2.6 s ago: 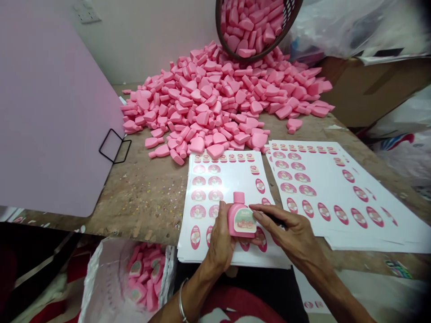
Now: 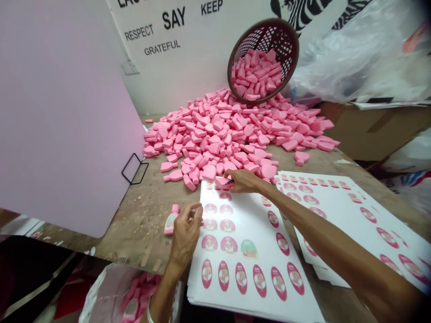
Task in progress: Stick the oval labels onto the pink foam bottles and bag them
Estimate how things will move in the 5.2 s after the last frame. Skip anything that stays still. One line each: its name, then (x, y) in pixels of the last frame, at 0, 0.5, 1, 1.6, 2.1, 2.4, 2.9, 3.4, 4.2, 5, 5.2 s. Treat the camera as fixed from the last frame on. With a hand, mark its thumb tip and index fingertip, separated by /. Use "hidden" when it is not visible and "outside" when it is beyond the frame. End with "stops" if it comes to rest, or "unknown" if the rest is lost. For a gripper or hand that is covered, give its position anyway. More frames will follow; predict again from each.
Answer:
pink foam bottle: (223, 182) (261, 217) (269, 218) (237, 250) (236, 248) (235, 248) (232, 248) (234, 250) hidden (195, 244) (180, 234)
black tweezers: (230, 182) (306, 220) (311, 234) (269, 246) (267, 244) (271, 243) (283, 241) (259, 252) (259, 249) (242, 210) (209, 199)
green oval label: (249, 249) (249, 249) (249, 249) (249, 249) (249, 249) (250, 247) (260, 239) (237, 253) (238, 252) (198, 246) (184, 235)
left hand: (199, 207)/(201, 205) (239, 220)/(235, 220) (267, 228)/(258, 210) (245, 243)/(240, 245) (244, 242)/(241, 242) (244, 241)/(241, 243) (228, 233)/(239, 239) (215, 231)/(238, 235) unknown
right hand: (231, 188)/(227, 180) (289, 217)/(287, 214) (297, 231)/(294, 224) (265, 243)/(265, 244) (260, 242)/(263, 245) (261, 242)/(264, 242) (264, 238)/(269, 242) (247, 249)/(243, 244) (247, 248)/(243, 240) (224, 213)/(227, 205) (201, 200)/(201, 202)

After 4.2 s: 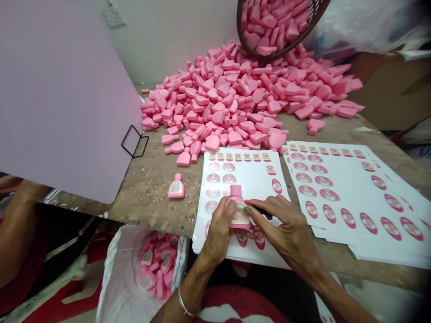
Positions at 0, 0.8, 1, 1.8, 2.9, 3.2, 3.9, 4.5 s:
pink foam bottle: hidden (198, 208) (185, 201) (180, 197) stops
pink foam bottle: (184, 158) (184, 158) (184, 158) (181, 168) (237, 208) (234, 209) (201, 210) (196, 213)
black tweezers: (261, 211) (246, 177) (211, 168) (283, 203) (428, 203) (414, 206) (292, 225) (304, 226)
sticker sheet with mostly pink labels: (243, 200) (243, 200) (243, 200) (243, 200) (341, 184) (336, 186) (343, 186) (343, 186)
sticker sheet with pink and green labels: hidden hidden hidden hidden (276, 201) (276, 201) (246, 203) (250, 211)
green oval label: (240, 214) (201, 210) (188, 202) hidden (178, 197) stops
right hand: (249, 210)/(246, 204) (227, 181)/(230, 174) (203, 169)/(204, 171) (269, 205)/(280, 192) (410, 196)/(411, 201) (394, 199)/(418, 204) (285, 220)/(285, 211) (293, 225)/(300, 208)

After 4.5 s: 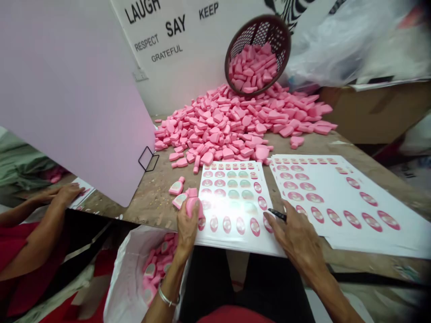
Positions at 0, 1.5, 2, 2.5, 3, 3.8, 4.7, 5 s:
pink foam bottle: (193, 205) (219, 203) (222, 204) (219, 204) (219, 205) (220, 207) (197, 216) (191, 206)
black tweezers: (277, 214) (249, 206) (245, 204) (246, 205) (242, 202) (237, 206) (233, 179) (211, 154)
green oval label: (235, 206) (235, 206) (234, 204) (233, 207) (226, 205) (222, 210) (200, 217) (192, 211)
left hand: (199, 200)/(196, 197) (224, 197)/(226, 201) (225, 197)/(226, 199) (220, 194)/(224, 200) (206, 194)/(221, 198) (204, 196)/(223, 200) (195, 207)/(200, 209) (188, 201)/(193, 202)
right hand: (268, 213)/(276, 202) (243, 205)/(245, 208) (242, 202)/(245, 204) (237, 202)/(243, 205) (231, 199)/(231, 197) (227, 204)/(226, 201) (219, 183)/(222, 179) (216, 155)/(209, 149)

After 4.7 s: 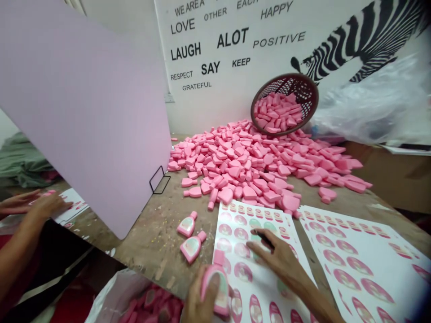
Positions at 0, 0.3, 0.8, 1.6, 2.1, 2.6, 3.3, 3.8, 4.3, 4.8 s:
pink foam bottle: (216, 287) (204, 263) (195, 255) stops
pink foam bottle: (226, 196) (226, 196) (238, 264) (274, 286) (275, 287) (271, 283) (268, 284) (269, 290) (271, 297) (181, 238)
black tweezers: (265, 239) (233, 193) (252, 257) (312, 291) (317, 297) (321, 298) (306, 299) (307, 299) (288, 280) (304, 203)
green oval label: (219, 290) (207, 274) (193, 255) stops
green oval label: (288, 289) (288, 289) (288, 289) (288, 289) (292, 291) (283, 288) (270, 289) (271, 290) (272, 303) (180, 239)
left hand: (218, 276)/(220, 275) (204, 256)/(207, 258) (250, 270)/(247, 265) (299, 286)/(288, 287) (290, 279)/(284, 282) (258, 260)/(275, 271) (249, 259)/(275, 269) unknown
right hand: (247, 241)/(248, 232) (239, 196)/(231, 187) (257, 245)/(246, 245) (307, 286)/(307, 291) (302, 291)/(309, 296) (304, 289)/(293, 276) (287, 290)/(280, 277) (285, 287)/(280, 280) (266, 278)/(266, 252) (290, 195)/(295, 199)

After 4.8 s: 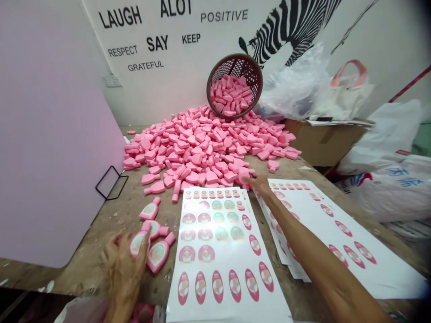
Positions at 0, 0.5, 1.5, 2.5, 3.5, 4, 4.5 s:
pink foam bottle: (140, 241) (127, 252) stops
pink foam bottle: (245, 177) (224, 275) (227, 238) (227, 240) (220, 243) stops
black tweezers: (253, 177) (233, 266) (249, 230) (249, 229) (247, 245) stops
green oval label: (138, 243) (125, 254) stops
green oval label: (221, 233) (221, 233) (221, 233) (236, 232) (221, 248) stops
left hand: (144, 234)/(136, 236) (218, 240)/(240, 264) (237, 230)/(233, 230) (234, 231)/(232, 232) (202, 229)/(225, 230) (201, 227)/(224, 228) (199, 227)/(223, 228)
right hand: (241, 172)/(246, 175) (240, 278)/(219, 264) (244, 228)/(245, 232) (244, 228)/(248, 229) (230, 242)/(228, 237) stops

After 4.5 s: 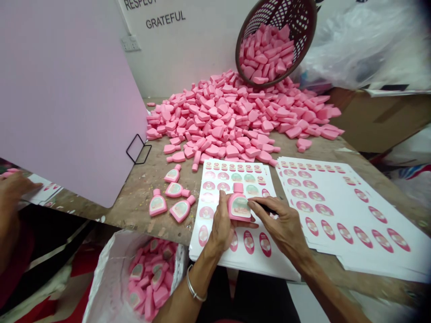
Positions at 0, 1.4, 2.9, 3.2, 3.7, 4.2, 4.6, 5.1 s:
pink foam bottle: (239, 205) (186, 203) (182, 197) stops
pink foam bottle: hidden (232, 150) (230, 205) stops
black tweezers: (266, 208) (241, 151) (254, 198) (255, 198) (254, 197) (263, 193) (261, 202) (252, 206)
green oval label: (241, 206) hidden (181, 197) stops
green oval label: hidden (241, 203) (241, 203) (241, 203) (241, 201) (244, 197) (237, 204) (231, 208)
left hand: (222, 190)/(244, 194) (186, 200)/(187, 201) (241, 200)/(236, 200) (237, 198)/(236, 202) (235, 197)/(236, 200) (235, 196)/(234, 198) (216, 192)/(236, 198) (212, 192)/(234, 196)
right hand: (250, 204)/(248, 203) (230, 152)/(241, 153) (252, 197)/(252, 199) (252, 197)/(252, 200) (248, 197)/(251, 197) (248, 194)/(256, 197) (246, 201)/(244, 196) (240, 204)/(237, 202)

